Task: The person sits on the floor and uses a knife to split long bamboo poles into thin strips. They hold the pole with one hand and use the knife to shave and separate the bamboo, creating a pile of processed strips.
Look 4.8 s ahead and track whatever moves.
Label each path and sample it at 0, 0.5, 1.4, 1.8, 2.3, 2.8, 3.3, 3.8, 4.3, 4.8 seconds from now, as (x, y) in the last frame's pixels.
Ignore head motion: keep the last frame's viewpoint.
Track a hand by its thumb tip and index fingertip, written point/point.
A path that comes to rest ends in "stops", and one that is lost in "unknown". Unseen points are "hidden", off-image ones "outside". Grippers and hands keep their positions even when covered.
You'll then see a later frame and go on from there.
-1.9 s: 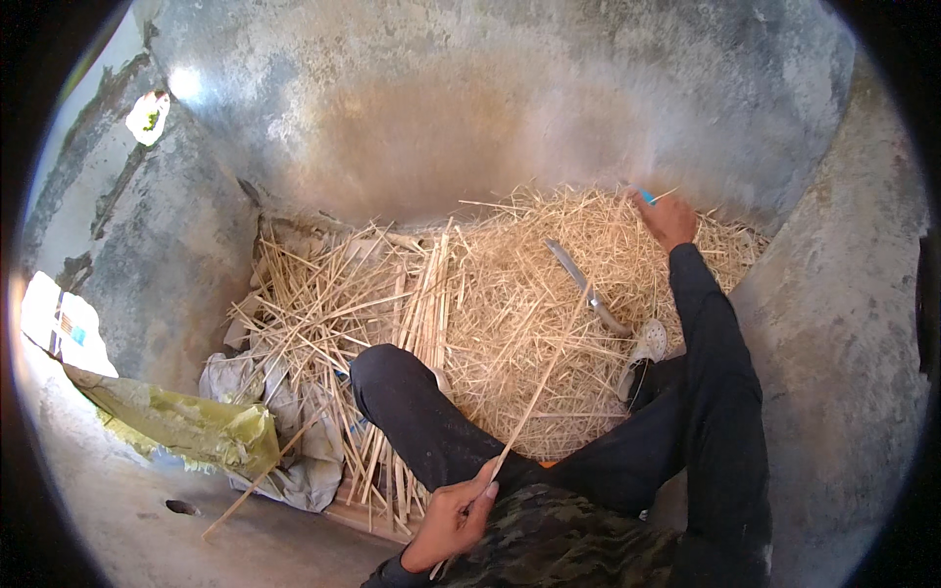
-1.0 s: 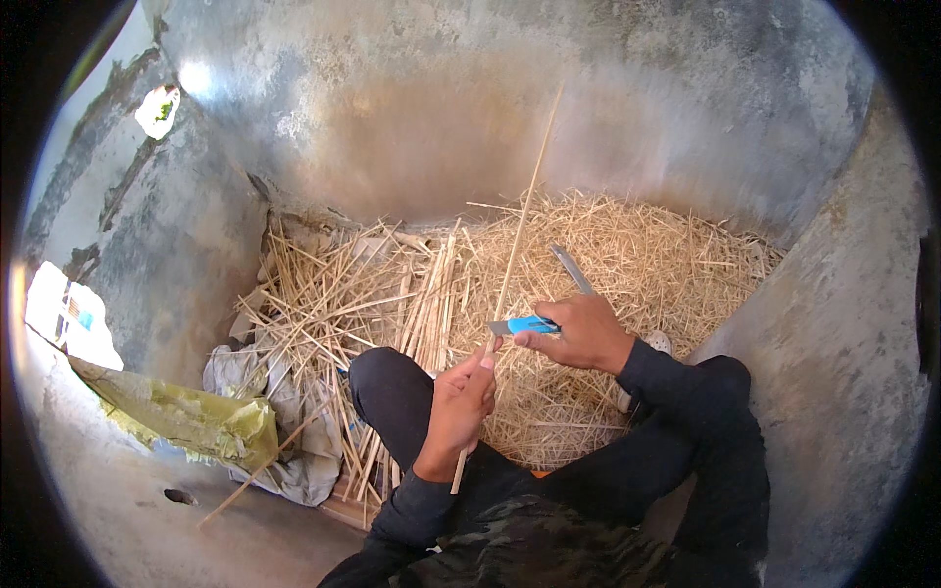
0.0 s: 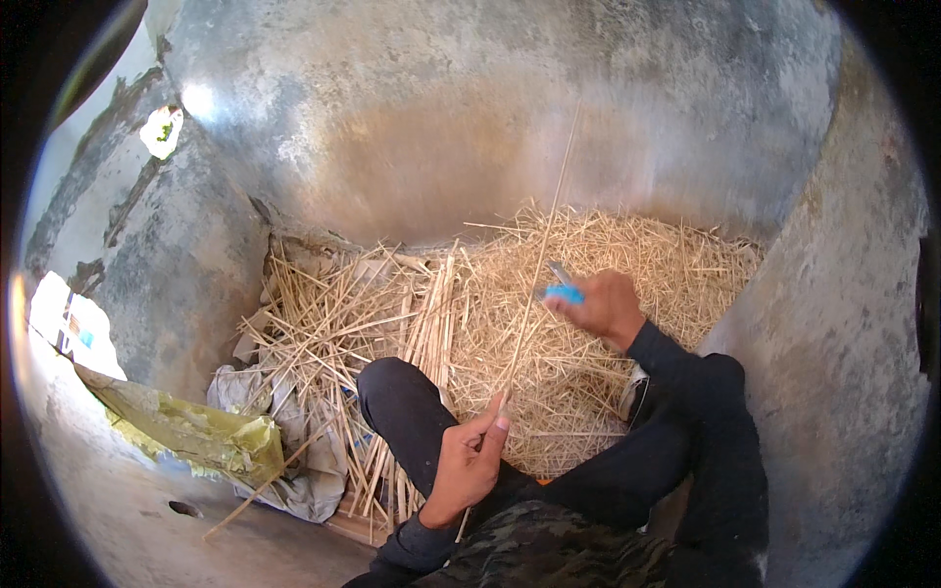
long thin bamboo strip: (525, 323) (561, 383) (529, 301) (527, 311) (519, 322) (529, 335) (572, 372) (504, 300) (514, 311) (526, 323)
blue utility knife: (562, 294) (564, 287) (567, 272) (543, 323) (537, 336) (568, 284) (548, 316) (526, 349) (547, 302) (566, 285)
left hand: (509, 422)/(508, 400) (500, 488)/(503, 466) (506, 402)/(498, 377) (502, 414)/(498, 389) (495, 415)/(491, 389) (490, 450)/(486, 426) (469, 513)/(474, 487) (483, 393)/(492, 376) (496, 399)/(492, 376) (492, 436)/(489, 411)
right hand: (553, 291)/(588, 295) (686, 174)/(697, 208) (539, 305)/(579, 302) (529, 338)/(565, 325) (519, 365)/(556, 348) (550, 296)/(571, 293) (668, 180)/(679, 208) (515, 351)/(557, 340) (527, 327)/(572, 317) (549, 290)/(583, 290)

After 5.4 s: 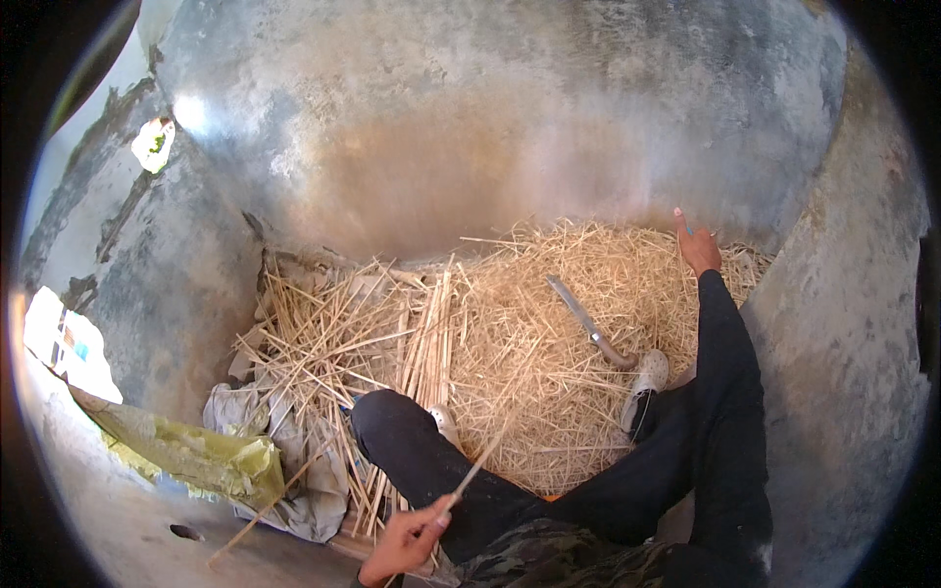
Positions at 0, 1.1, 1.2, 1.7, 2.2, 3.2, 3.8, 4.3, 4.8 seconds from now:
long thin bamboo strip: (515, 416) (526, 331) (534, 334) (555, 344) (564, 365) (531, 334) (562, 370) (550, 315) (546, 333)
blue utility knife: hidden (556, 314) (570, 305) (608, 243) (596, 262) (570, 304) (635, 241) (565, 354) (555, 367)
left hand: (450, 513)/(454, 493) (502, 434)/(507, 411) (505, 440)/(511, 416) (510, 477)/(517, 451) (470, 507)/(480, 489) (501, 451)/(501, 426) (504, 499)/(510, 475) (516, 410)/(532, 423) (514, 419)/(534, 426)
right hand: (671, 211)/(685, 233) (537, 335)/(576, 326) (553, 313)/(586, 316) (585, 252)/(617, 264) (671, 184)/(686, 220) (546, 327)/(576, 320) (614, 234)/(639, 263) (546, 377)/(582, 356) (542, 374)/(576, 359)

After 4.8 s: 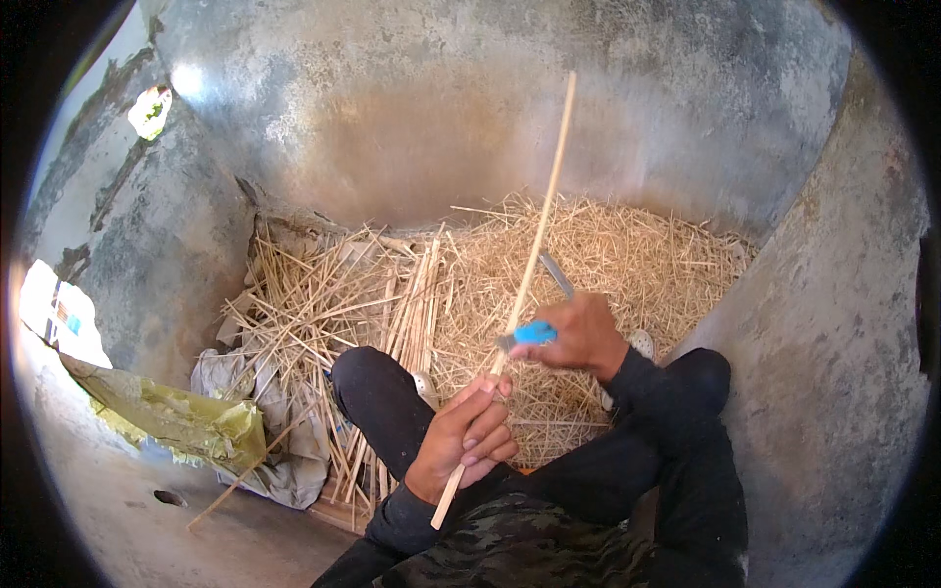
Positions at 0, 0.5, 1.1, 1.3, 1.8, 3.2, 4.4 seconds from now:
long thin bamboo strip: (522, 297) (513, 316) (510, 316) (514, 341) (541, 343) (500, 326) (480, 322)
blue utility knife: (532, 334) (532, 328) (528, 334) (562, 260) hidden (542, 270) (506, 346)
left hand: (486, 382)/(505, 391) (474, 403)/(489, 415) (484, 426)/(501, 440) (479, 459)/(491, 471) (447, 484)/(460, 492) (471, 429)/(473, 391) (436, 413)/(454, 385)
right hand: (518, 339)/(554, 327) (512, 345)/(550, 330) (513, 337)/(546, 328) (542, 268)/(569, 281) (665, 173)/(664, 202) (522, 285)/(554, 288) (494, 349)/(526, 341)

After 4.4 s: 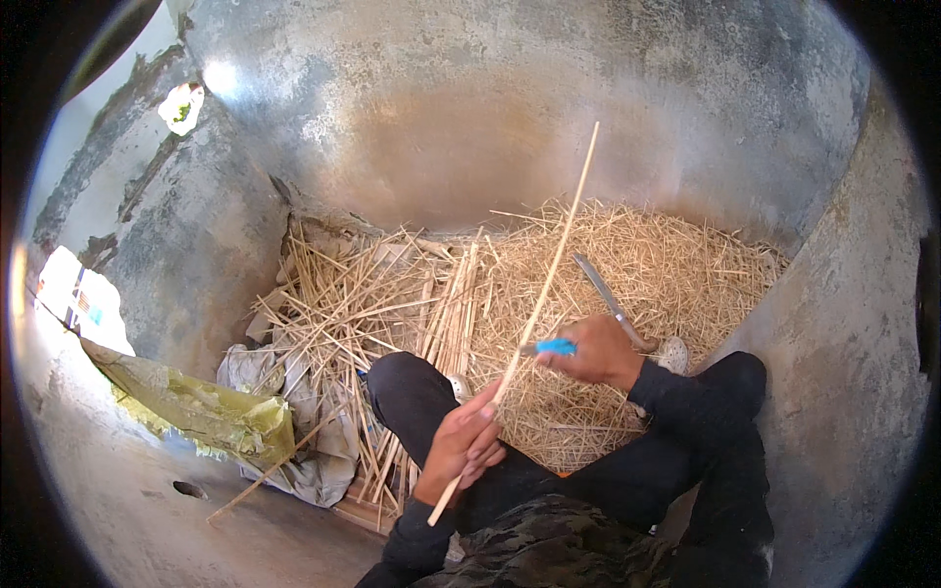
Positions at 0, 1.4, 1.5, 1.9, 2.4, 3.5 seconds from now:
long thin bamboo strip: (532, 322) (591, 355) (567, 354) (570, 321) (566, 322) (495, 278)
blue utility knife: (554, 347) hidden hidden (584, 346) (597, 309) (705, 205)
left hand: (486, 412)/(503, 385) (480, 470)/(503, 444) (469, 465)/(491, 439) (535, 423)/(541, 387) (532, 431)/(536, 391) (484, 358)/(470, 323)
right hand: (544, 349)/(573, 343) (691, 183)/(700, 219) (691, 190)/(698, 221) (567, 360)/(601, 345) (576, 324)/(609, 315) (688, 205)/(694, 229)

